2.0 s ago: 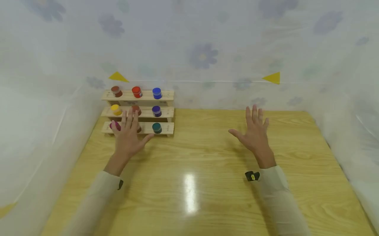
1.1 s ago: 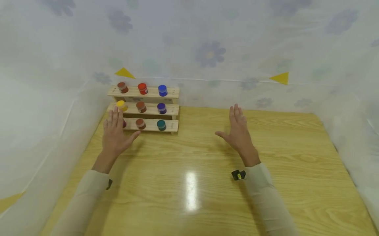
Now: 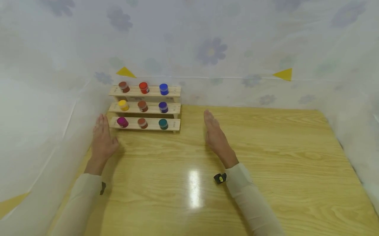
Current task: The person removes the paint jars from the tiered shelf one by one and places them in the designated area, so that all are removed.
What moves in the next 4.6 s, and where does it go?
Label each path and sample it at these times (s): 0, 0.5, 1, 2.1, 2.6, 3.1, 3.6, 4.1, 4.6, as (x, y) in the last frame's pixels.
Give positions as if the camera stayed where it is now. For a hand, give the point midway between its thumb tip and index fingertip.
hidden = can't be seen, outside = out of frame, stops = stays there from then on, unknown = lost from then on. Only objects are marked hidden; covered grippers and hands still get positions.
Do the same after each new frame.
left hand: (110, 126) (108, 130) (108, 131) (118, 129) (118, 130) (120, 131) (120, 133) stops
right hand: (210, 120) (197, 125) (184, 127) (177, 132) (176, 132) (177, 133) stops

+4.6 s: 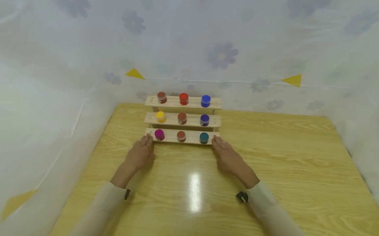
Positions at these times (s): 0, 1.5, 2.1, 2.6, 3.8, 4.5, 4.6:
left hand: (154, 146) (153, 149) (153, 148) (152, 147) (154, 100) (163, 95) (164, 95)

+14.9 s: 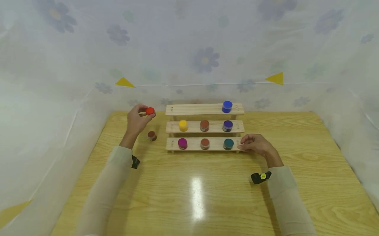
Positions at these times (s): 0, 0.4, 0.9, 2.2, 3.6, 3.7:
red paint jar: (150, 112) (145, 121) (142, 130) (144, 136) hidden hidden
left hand: (153, 111) (147, 120) (144, 129) (144, 131) (173, 105) (176, 103)

